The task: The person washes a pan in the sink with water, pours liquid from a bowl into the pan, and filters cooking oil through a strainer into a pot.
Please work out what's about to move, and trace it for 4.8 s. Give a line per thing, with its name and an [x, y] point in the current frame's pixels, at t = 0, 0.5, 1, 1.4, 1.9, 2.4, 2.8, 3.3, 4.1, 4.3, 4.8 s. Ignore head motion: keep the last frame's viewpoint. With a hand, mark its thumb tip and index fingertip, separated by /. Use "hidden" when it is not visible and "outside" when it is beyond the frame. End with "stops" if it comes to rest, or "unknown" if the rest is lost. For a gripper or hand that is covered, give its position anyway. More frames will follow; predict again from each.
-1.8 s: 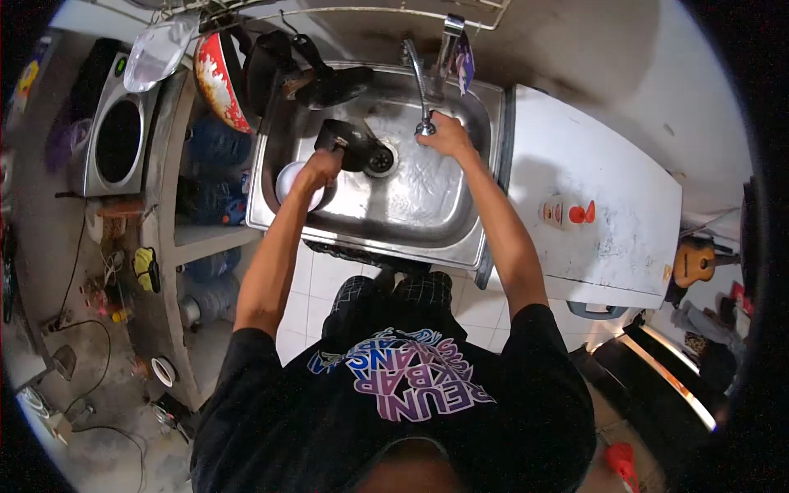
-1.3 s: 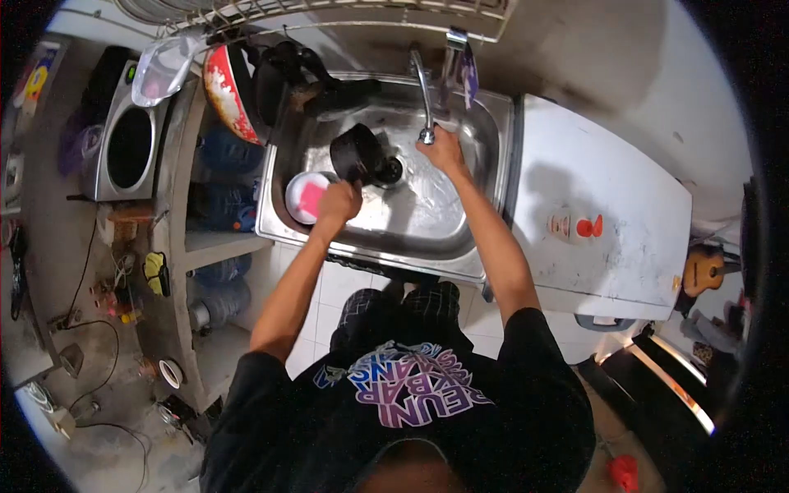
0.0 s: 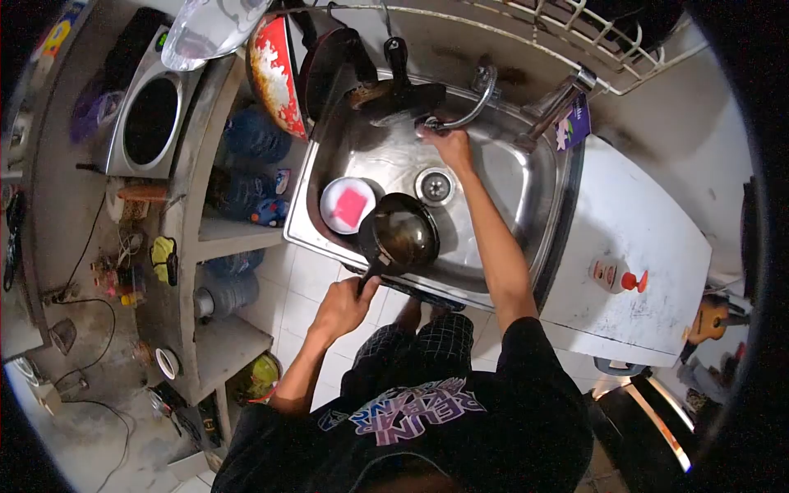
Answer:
small black saucepan: [399, 233] [409, 237] [421, 243] [404, 243] [387, 229] [434, 209] [467, 192] [468, 201] [481, 210] [475, 200] [461, 210]
flexible chrome faucet spout: [471, 113] [508, 116] [499, 102] [514, 112] [496, 128] [494, 123] [487, 129] [485, 119] [483, 121] [491, 127] [505, 126]
left hand: [377, 279]/[360, 299] [381, 282]/[362, 301] [389, 286]/[369, 303] [375, 292]/[359, 311] [360, 279]/[351, 298] [414, 243]/[398, 257] [437, 229]/[426, 247] [440, 230]/[430, 257] [442, 232]/[433, 256] [448, 229]/[434, 253] [431, 243]/[405, 246]
right hand: [422, 129]/[430, 125] [494, 159]/[505, 156] [493, 139]/[505, 130] [517, 176]/[528, 160] [471, 183]/[473, 172] [475, 175]/[479, 167] [465, 178]/[473, 178] [466, 166]/[474, 158] [463, 163]/[471, 161] [474, 175]/[474, 168] [507, 169]/[514, 150]

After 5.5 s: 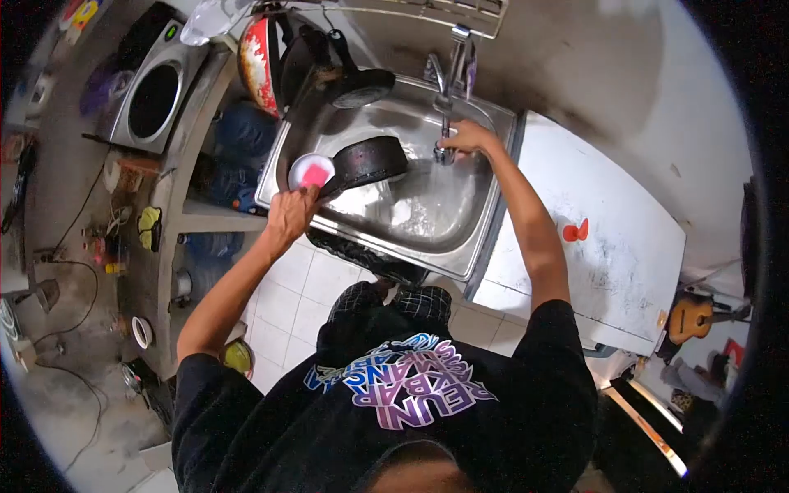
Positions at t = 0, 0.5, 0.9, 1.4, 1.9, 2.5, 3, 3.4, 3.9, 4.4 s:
small black saucepan: [371, 161] [343, 173] [358, 181] [382, 158] [417, 165] [413, 167] [417, 166] [417, 169] [416, 162] [422, 168]
flexible chrome faucet spout: [444, 107] [413, 93] [417, 90] [441, 91] [429, 97] [428, 96] [428, 96] [435, 97] [433, 102] [425, 98]
left hand: [323, 199]/[309, 195] [304, 215]/[288, 214] [334, 212]/[317, 224] [370, 178]/[362, 196] [387, 184]/[378, 202] [384, 190]/[380, 210] [387, 192]/[380, 209] [385, 196]/[376, 211] [390, 190]/[385, 210] [392, 194]/[384, 214]
right hand: [440, 147]/[446, 137] [379, 122]/[379, 119] [385, 112]/[388, 106] [440, 126]/[445, 123] [413, 134]/[414, 129] [412, 133]/[413, 128] [414, 131]/[416, 122] [425, 137]/[427, 128] [423, 139]/[423, 131] [411, 132]/[414, 125]

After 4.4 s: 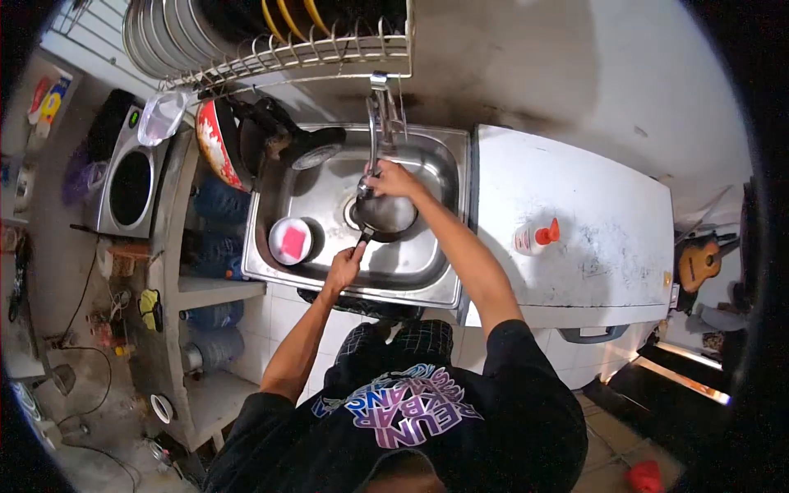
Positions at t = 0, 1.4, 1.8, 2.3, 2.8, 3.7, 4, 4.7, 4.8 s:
small black saucepan: [386, 212] [319, 202] [312, 193] [314, 232] [313, 252] [330, 220] [333, 225] [314, 226] [314, 227]
flexible chrome faucet spout: [374, 144] [386, 147] [385, 153] [384, 150] [378, 132] [394, 139] [382, 142] [390, 147] [390, 147]
left hand: [363, 243]/[360, 264] [288, 257]/[274, 257] [280, 267]/[265, 268] [308, 282]/[293, 280] [310, 310]/[300, 318] [318, 266]/[312, 272] [328, 261]/[318, 273] [317, 276]/[310, 283] [318, 277]/[309, 284]
right hand: [367, 180]/[370, 172] [394, 184]/[404, 173] [398, 183]/[404, 175] [389, 188]/[396, 178] [361, 165]/[369, 157] [402, 183]/[411, 174] [387, 186]/[390, 181] [394, 118]/[393, 108] [391, 111]/[390, 103]

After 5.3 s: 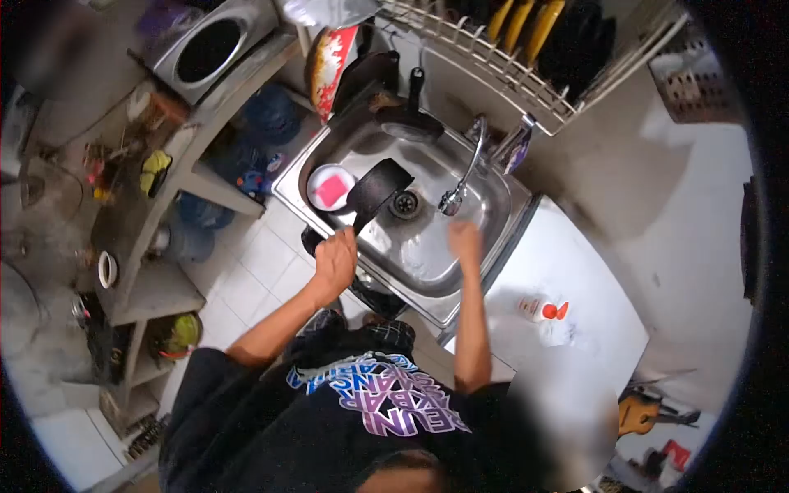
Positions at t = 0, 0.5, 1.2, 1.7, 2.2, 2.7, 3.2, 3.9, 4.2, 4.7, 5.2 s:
small black saucepan: [380, 187] [385, 209] [384, 216] [393, 231] [380, 235] [344, 208] [218, 224] [142, 280] [114, 293] [91, 278] [70, 290]
left hand: [349, 246]/[347, 237] [353, 273]/[350, 246] [312, 321]/[317, 291] [298, 319]/[302, 289] [279, 313]/[277, 284] [277, 318]/[283, 301] [238, 271]/[256, 276] [157, 297]/[171, 297] [128, 307]/[139, 308] [102, 302]/[112, 299] [78, 304]/[87, 307]
right hand: [451, 225]/[453, 230] [358, 236]/[351, 248] [379, 246]/[390, 247] [383, 263]/[388, 266] [377, 260]/[371, 290] [344, 265]/[360, 264] [227, 283]/[238, 276] [175, 277]/[179, 273] [140, 272]/[145, 273] [105, 286]/[111, 294] [104, 259]/[108, 264]

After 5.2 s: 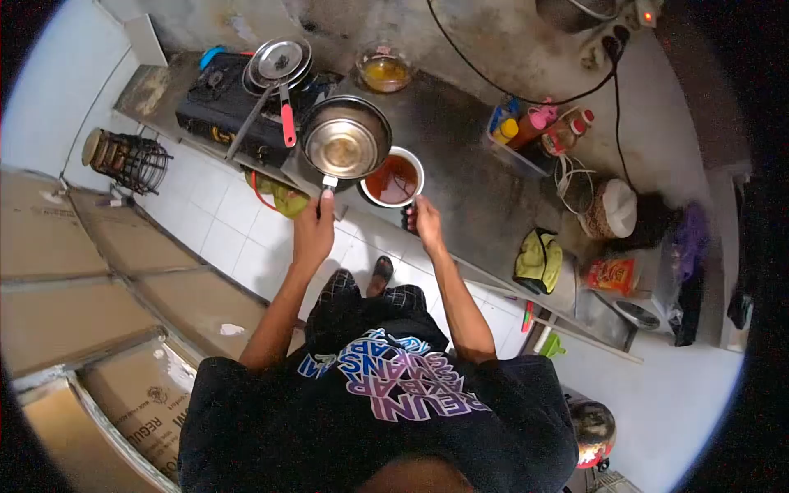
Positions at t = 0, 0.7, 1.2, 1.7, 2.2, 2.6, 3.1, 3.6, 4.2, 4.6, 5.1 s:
small black saucepan: [345, 138] [340, 116] [349, 135] [361, 135] [366, 132] [369, 129] [367, 128] [363, 124] stops
white bowl: [392, 177] [411, 177] [443, 162] [432, 134] [426, 119] [421, 107] [418, 93] [411, 85] [404, 83] [395, 94] [439, 101]
left hand: [329, 195]/[331, 216] [318, 156]/[317, 170] [330, 166]/[325, 176] [337, 165]/[333, 174] [340, 162]/[338, 172] [343, 161]/[340, 172] [339, 158]/[335, 171] [335, 154]/[331, 168] [333, 151]/[330, 165] [332, 151]/[327, 167] [329, 156]/[324, 172]
right hand: [421, 198]/[412, 207] [422, 196]/[419, 210] [451, 184]/[447, 196] [445, 153]/[443, 169] [433, 135]/[443, 147] [430, 120]/[442, 132] [428, 110]/[439, 112] [425, 110]/[445, 88] [421, 110]/[439, 84] [411, 121]/[430, 96] [436, 136]/[430, 135]

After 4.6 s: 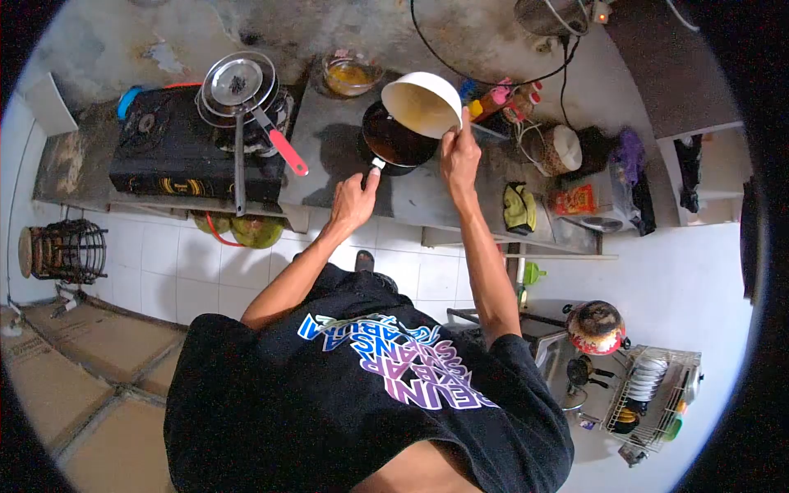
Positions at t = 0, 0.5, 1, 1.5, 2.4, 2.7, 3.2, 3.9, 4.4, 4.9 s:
small black saucepan: [397, 134] [395, 137] [393, 134] [330, 77] [122, 87] [125, 98] [136, 109] stops
white bowl: [423, 105] [453, 105] [458, 156] [421, 176] stops
left hand: [376, 170]/[362, 187] [373, 176]/[359, 192] [371, 183]/[356, 203] [299, 154]/[304, 190] [102, 128]/[110, 146] [109, 130]/[115, 143] [126, 134]/[130, 147] [124, 138]/[129, 151] [102, 178]/[107, 180] [142, 243]/[149, 247]
right hand: [452, 131]/[468, 108] [465, 138]/[453, 137] [462, 177]/[453, 179] [430, 200]/[422, 200] [390, 251]/[385, 253] [354, 257]/[351, 260] [327, 267]/[326, 269] [330, 240]/[330, 242] [310, 136]/[326, 133] [266, 142]/[279, 136]

